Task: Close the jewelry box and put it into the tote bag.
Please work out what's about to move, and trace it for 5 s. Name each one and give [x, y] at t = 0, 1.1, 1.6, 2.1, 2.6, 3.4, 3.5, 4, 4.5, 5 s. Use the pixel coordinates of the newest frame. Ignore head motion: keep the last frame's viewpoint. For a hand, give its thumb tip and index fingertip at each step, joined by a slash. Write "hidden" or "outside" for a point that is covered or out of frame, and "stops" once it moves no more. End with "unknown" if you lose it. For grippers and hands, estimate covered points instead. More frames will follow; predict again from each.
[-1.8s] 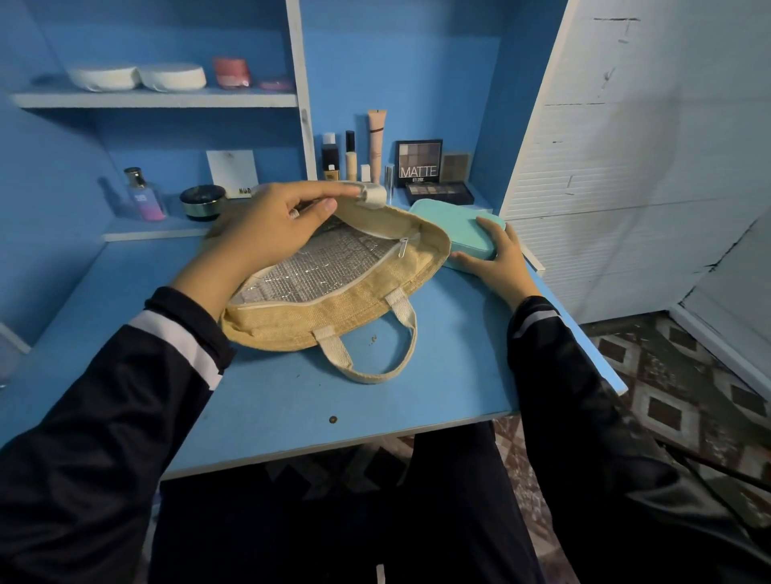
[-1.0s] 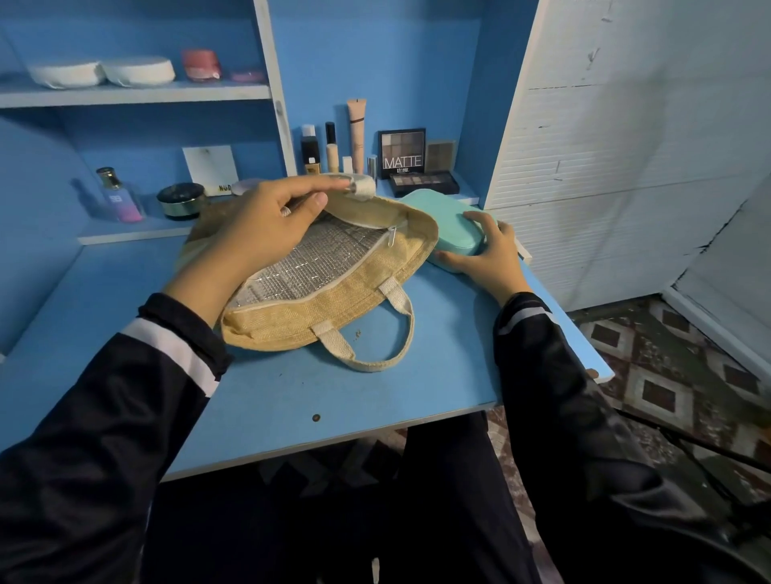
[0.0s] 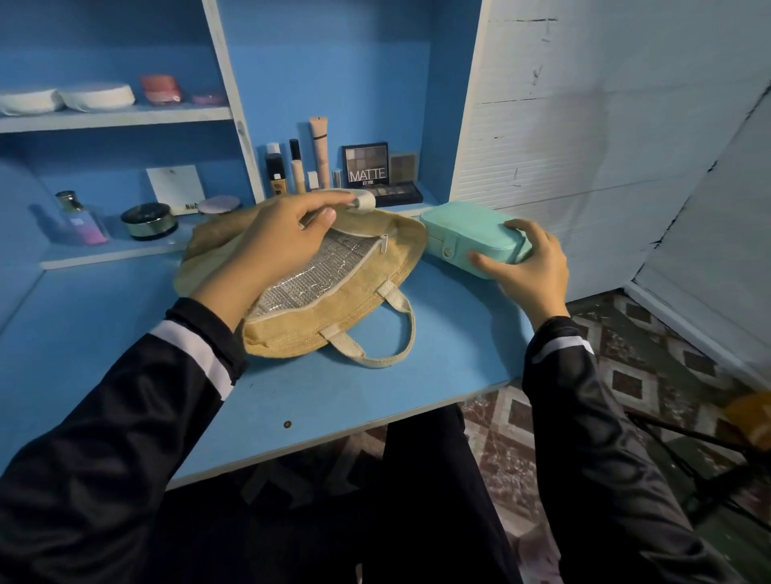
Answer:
mint green jewelry box: [473, 237] [475, 252] [372, 279] [304, 284] [298, 292] [298, 284] [303, 279] [296, 265] [293, 259] [286, 254]
tan canvas tote bag: [316, 275] [327, 274] [304, 285] [306, 272] [289, 271] [291, 268] [295, 266] [294, 263] [287, 255] [276, 245]
left hand: [332, 212]/[355, 192] [350, 200]/[368, 182] [341, 211]/[356, 196] [316, 215]/[338, 204] [297, 257]/[309, 231] [288, 224]/[296, 209] [289, 221]/[295, 209] [278, 210]/[284, 198] [274, 205]/[279, 192] [267, 191]/[275, 181]
right hand: [474, 254]/[504, 226] [493, 280]/[515, 239] [393, 307]/[408, 260] [323, 312]/[336, 263] [312, 322]/[327, 271] [314, 323]/[326, 265] [313, 319]/[329, 261] [285, 301]/[312, 250] [276, 290]/[301, 242] [280, 280]/[295, 234]

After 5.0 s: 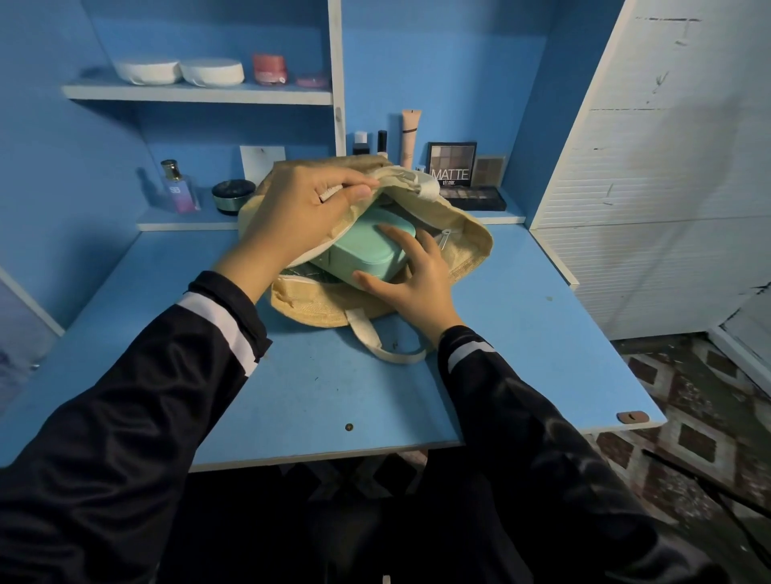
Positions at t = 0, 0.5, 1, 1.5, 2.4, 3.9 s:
left hand: [366, 184]/[374, 174] [356, 196]/[366, 184] [356, 209]/[368, 196] [357, 205]/[368, 192] [365, 201]/[375, 190] [357, 206]/[364, 197]
right hand: [358, 275]/[379, 230] [358, 284]/[371, 236] [379, 278]/[385, 238] [402, 259]/[396, 230] [405, 258]/[400, 227] [368, 278]/[355, 278]

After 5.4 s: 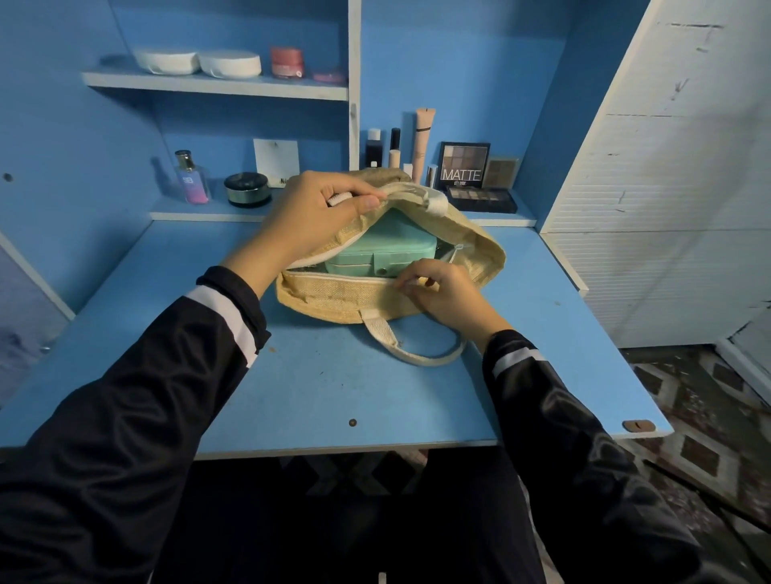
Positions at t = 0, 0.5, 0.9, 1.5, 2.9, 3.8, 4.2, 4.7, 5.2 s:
tan canvas tote bag: [385, 246] [390, 248] [388, 253] [386, 251] [352, 244] [338, 250] [327, 249] [310, 245] [300, 242]
left hand: [377, 197]/[385, 188] [390, 197]/[397, 192] [387, 210]/[397, 198] [390, 203]/[403, 196] [351, 206]/[362, 178] [428, 267]/[432, 240] [418, 261]/[425, 234] [395, 252]/[402, 228] [386, 245]/[391, 233]
right hand: [412, 288]/[398, 287] [434, 285]/[421, 286] [437, 280]/[429, 269] [488, 261]/[484, 248] [446, 236]/[447, 206] [438, 258]/[441, 218] [428, 266]/[430, 225] [415, 255]/[416, 233] [413, 247]/[409, 237]

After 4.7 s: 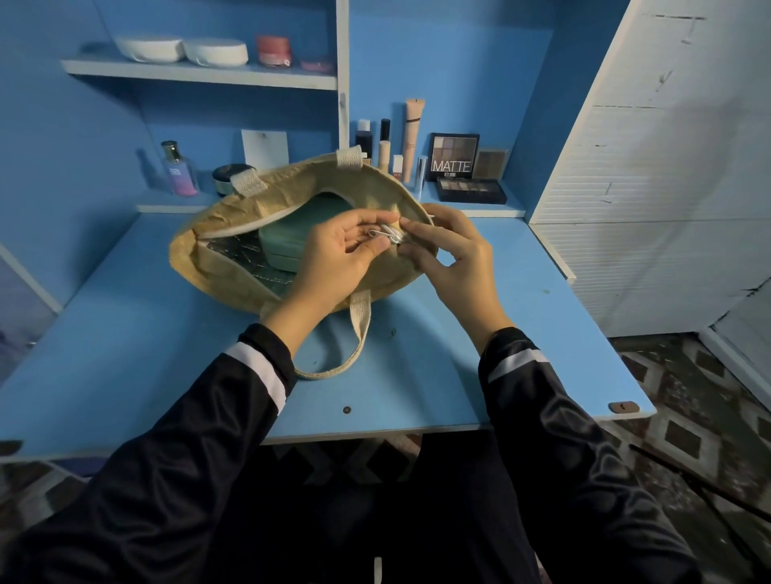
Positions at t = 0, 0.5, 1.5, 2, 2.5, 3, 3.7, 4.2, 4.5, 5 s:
left hand: [387, 241]/[394, 216] [377, 233]/[383, 222] [370, 240]/[373, 230] [367, 256]/[368, 245] [348, 252]/[347, 243] [324, 254]/[323, 246] [329, 256]/[332, 247] [314, 266]/[314, 259] [283, 265]/[280, 256] [290, 263]/[289, 257]
right hand: [407, 244]/[407, 222] [404, 236]/[400, 226] [387, 245]/[392, 234] [396, 251]/[395, 248] [404, 248]/[403, 246] [407, 249]/[408, 247] [370, 264]/[365, 240] [387, 259]/[372, 252] [394, 262]/[376, 256] [352, 265]/[358, 254]

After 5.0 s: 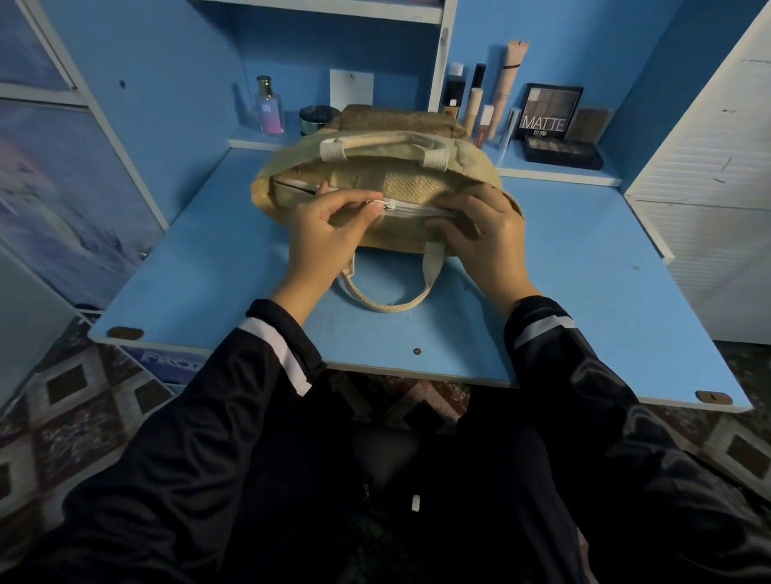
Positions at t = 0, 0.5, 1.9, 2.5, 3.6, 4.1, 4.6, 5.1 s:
tan canvas tote bag: [385, 184] [382, 184] [383, 182] [390, 179] [402, 155] [415, 157] [416, 153] [414, 135]
left hand: [378, 203]/[378, 196] [375, 202]/[376, 195] [259, 176]/[250, 168] [260, 166]/[256, 163] [314, 144]/[301, 102] [316, 145]/[303, 102] [314, 143]/[302, 98] [310, 82]/[300, 51]
right hand: [437, 212]/[443, 201] [408, 205]/[412, 200] [412, 196]/[417, 195] [418, 189]/[421, 185] [446, 161]/[454, 149] [518, 193]/[536, 156] [512, 205]/[543, 147] [533, 145]/[552, 101]

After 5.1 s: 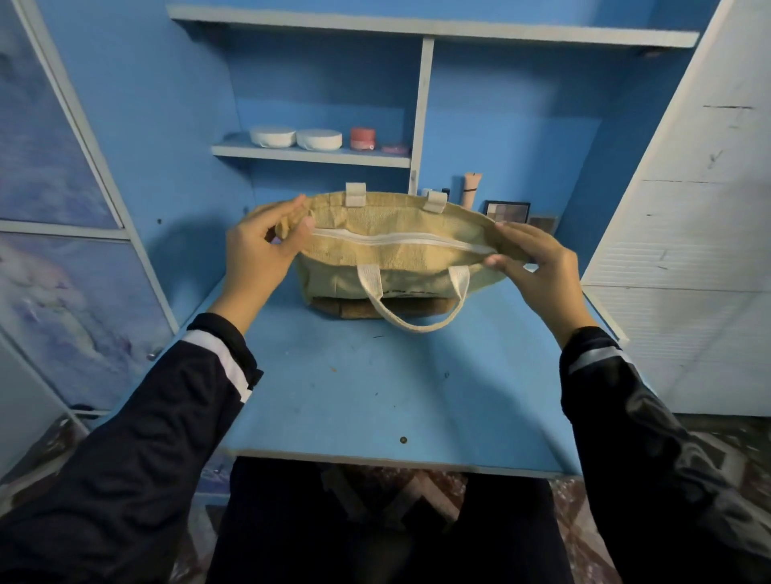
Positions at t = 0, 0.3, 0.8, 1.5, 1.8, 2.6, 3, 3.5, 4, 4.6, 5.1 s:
tan canvas tote bag: [392, 253] [391, 250] [389, 245] [389, 247] [414, 254] [526, 251] [533, 254] [535, 252] [536, 252] [529, 253] [526, 254]
left hand: [309, 220]/[302, 198] [306, 197]/[301, 179] [319, 204]/[294, 165] [345, 220]/[285, 162] [368, 220]/[310, 159] [488, 214]/[448, 161] [494, 221]/[452, 167] [490, 226]/[450, 169] [491, 228]/[449, 172] [491, 236]/[444, 182] [488, 229]/[442, 181]
right hand: [486, 258]/[496, 225] [485, 220]/[495, 203] [472, 212]/[498, 177] [459, 217]/[492, 176] [487, 221]/[523, 179] [612, 220]/[654, 183] [615, 225]/[654, 190] [615, 224]/[659, 191] [618, 230]/[662, 198] [598, 228]/[641, 198] [579, 243]/[629, 204]

